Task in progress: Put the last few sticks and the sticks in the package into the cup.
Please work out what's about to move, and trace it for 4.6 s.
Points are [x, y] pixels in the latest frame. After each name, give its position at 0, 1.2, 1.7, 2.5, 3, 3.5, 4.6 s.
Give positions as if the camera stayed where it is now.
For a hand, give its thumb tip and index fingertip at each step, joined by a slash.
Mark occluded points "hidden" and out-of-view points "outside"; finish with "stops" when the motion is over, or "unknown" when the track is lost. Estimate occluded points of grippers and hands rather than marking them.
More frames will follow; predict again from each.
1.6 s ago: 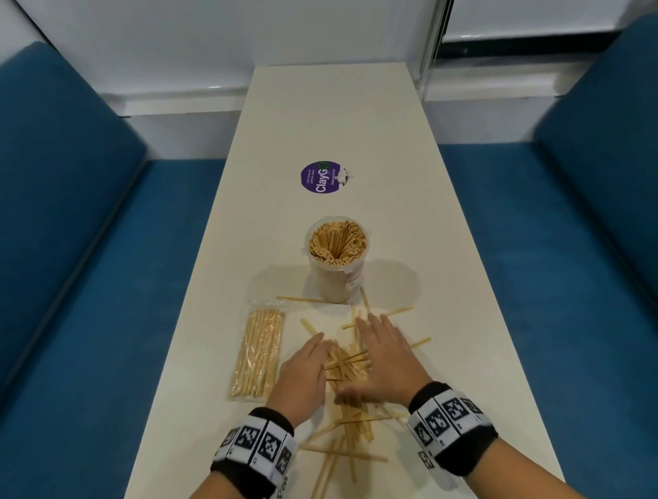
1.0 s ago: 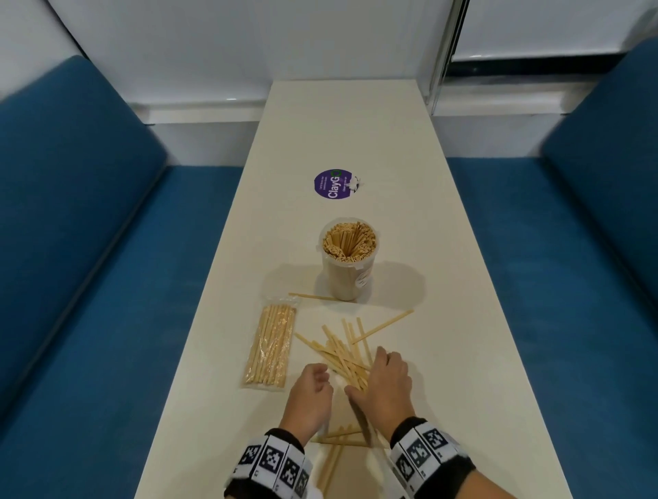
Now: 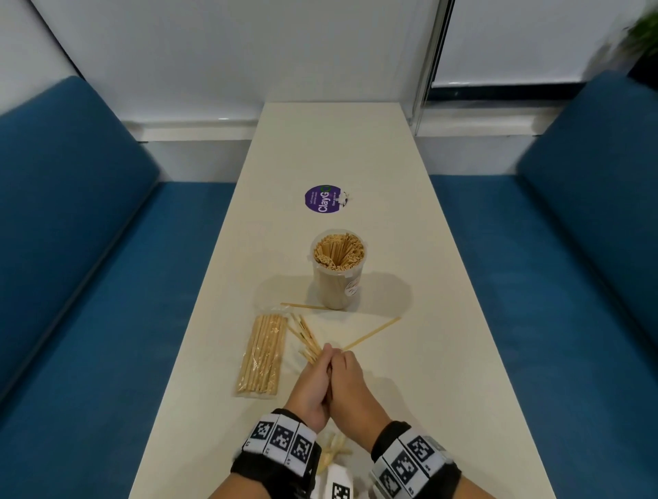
bunch of loose wooden sticks: [317, 355] [309, 332] [289, 324] [350, 364] [386, 341] [374, 351] [370, 404]
left hand: [333, 344]/[352, 355] [304, 308]/[318, 320] [282, 296]/[306, 303] [364, 356]/[369, 384] [366, 387]/[379, 382] [355, 367]/[383, 377] [296, 422]/[291, 404]
right hand: [330, 372]/[328, 356] [378, 362]/[370, 379] [347, 372]/[330, 399] [332, 337]/[326, 344] [387, 299]/[360, 339] [347, 321]/[357, 312] [354, 414]/[364, 413]

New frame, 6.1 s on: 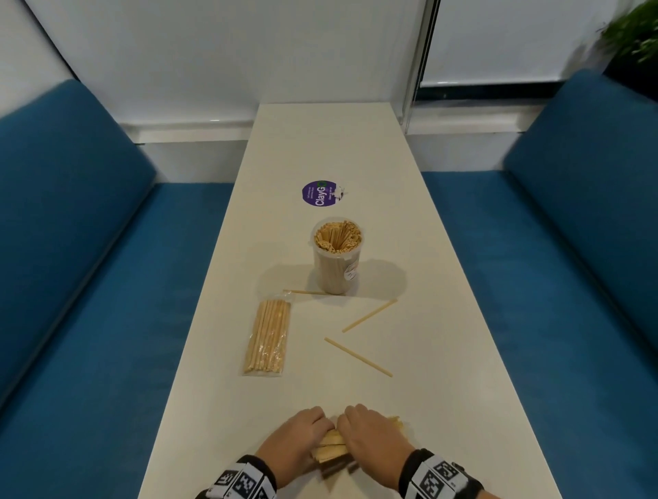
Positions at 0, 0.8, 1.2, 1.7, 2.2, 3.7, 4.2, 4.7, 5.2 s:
bunch of loose wooden sticks: [352, 437] [397, 369] [385, 327] [406, 342] [399, 327] [392, 304] [379, 311] [379, 323] [355, 327]
single wooden stick: [315, 293] [318, 283] [348, 320] [354, 311] [361, 300] hidden hidden hidden hidden
single wooden stick: [359, 357] [359, 357] [359, 357] [361, 363] [355, 319] hidden hidden hidden hidden
left hand: [333, 478]/[339, 444] [308, 312]/[318, 293] [342, 358]/[341, 345] [334, 387]/[339, 379] [349, 331]/[352, 325] [358, 301]/[378, 305] [373, 339]/[371, 351] [376, 347]/[371, 354] [322, 313]/[359, 316]
right hand: [365, 464]/[355, 459] [397, 375]/[392, 382] [382, 325]/[376, 312] [416, 343]/[407, 337] [387, 315]/[377, 316] [392, 244]/[389, 299] [366, 276]/[426, 213] [368, 284]/[376, 274] [351, 285]/[359, 307]

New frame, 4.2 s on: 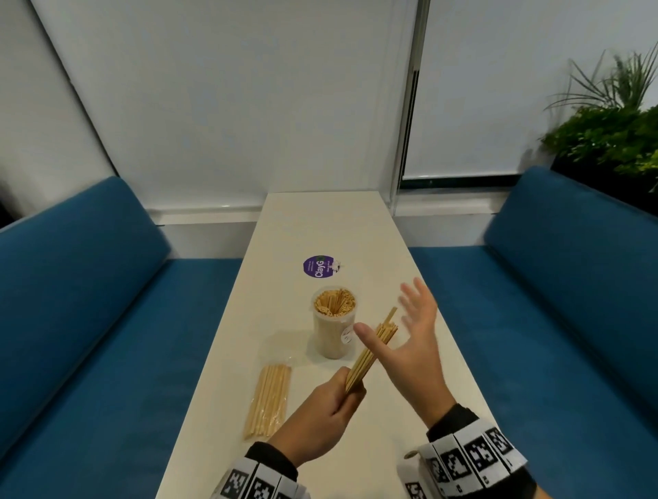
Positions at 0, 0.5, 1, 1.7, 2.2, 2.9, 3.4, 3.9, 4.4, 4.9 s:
bunch of loose wooden sticks: [368, 360] [368, 370] [348, 374] [332, 351] hidden hidden hidden hidden hidden hidden
clear plastic package: [268, 399] [268, 399] [268, 399] [268, 399] [268, 399] [268, 399] [268, 399] [271, 394] [306, 415] [337, 429]
pack of wooden sticks: [268, 401] [268, 401] [268, 401] [268, 401] [268, 401] [268, 401] [268, 401] [271, 394] [306, 415] [337, 432]
left hand: [364, 386]/[362, 396] [367, 392]/[363, 400] [320, 365]/[353, 367] [328, 376]/[320, 373] unknown
right hand: [354, 325]/[399, 278] [357, 335]/[364, 328] [343, 334]/[350, 351] [331, 316]/[334, 329] unknown

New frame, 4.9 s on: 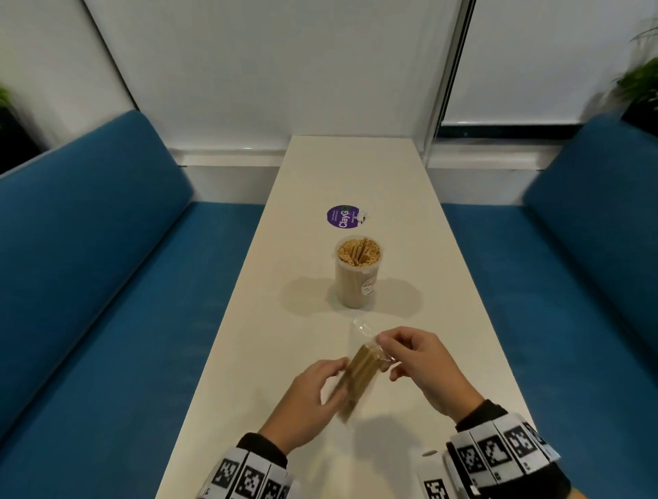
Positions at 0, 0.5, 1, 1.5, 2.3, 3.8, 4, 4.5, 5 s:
clear plastic package: [359, 377] [360, 376] [367, 374] [367, 364] [361, 382] [346, 401] stops
pack of wooden sticks: [359, 380] [363, 370] [367, 359] [359, 368] [367, 373] [426, 338] [410, 344] [400, 348] [391, 352]
left hand: [347, 385]/[355, 354] [367, 347]/[367, 367] [354, 358]/[356, 377] [387, 386]/[373, 351] [376, 382]/[371, 387] [364, 409]/[316, 309] [407, 399]/[391, 306] [408, 360]/[403, 374] [412, 354]/[394, 384]
right hand: [379, 339]/[372, 346] [366, 366]/[370, 369] [387, 346]/[394, 355] [383, 341]/[389, 346] [352, 380]/[352, 362] [457, 322]/[449, 322] [432, 323]/[423, 323] [404, 298]/[400, 276] [375, 327]/[381, 296]

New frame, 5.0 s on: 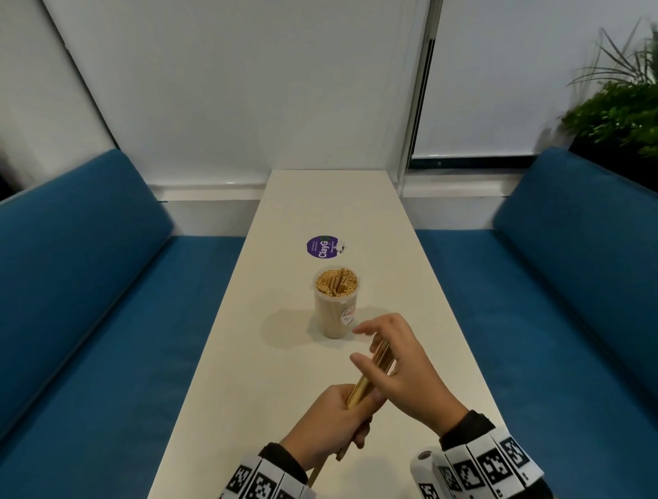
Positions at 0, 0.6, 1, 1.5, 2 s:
pack of wooden sticks: [365, 383] [371, 369] [378, 342] [366, 352] [370, 347]
left hand: [387, 384]/[370, 416] [388, 383]/[390, 381] [331, 323]/[372, 364] [350, 364]/[367, 365] [359, 361]/[380, 358]
right hand: [349, 358]/[353, 327] [357, 355]/[342, 367] [368, 321]/[352, 340] [338, 326]/[347, 324] [343, 313]/[351, 339]

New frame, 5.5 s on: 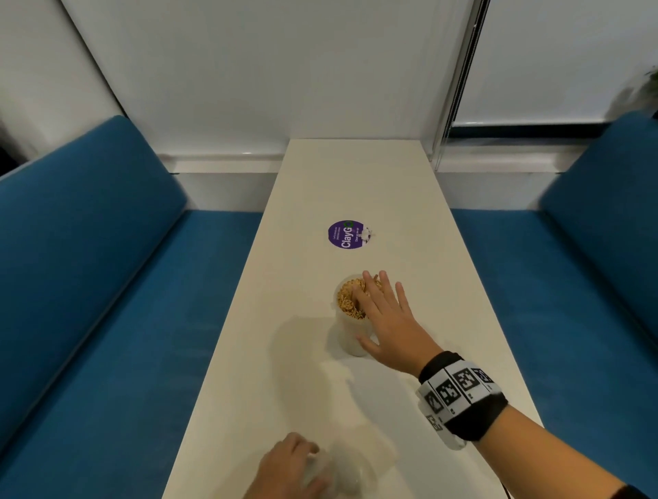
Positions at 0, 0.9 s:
clear plastic package: [337, 471] [376, 482]
left hand: [346, 473]/[335, 440] [355, 454]/[338, 468]
right hand: [353, 331]/[353, 284] [414, 407]/[412, 419]

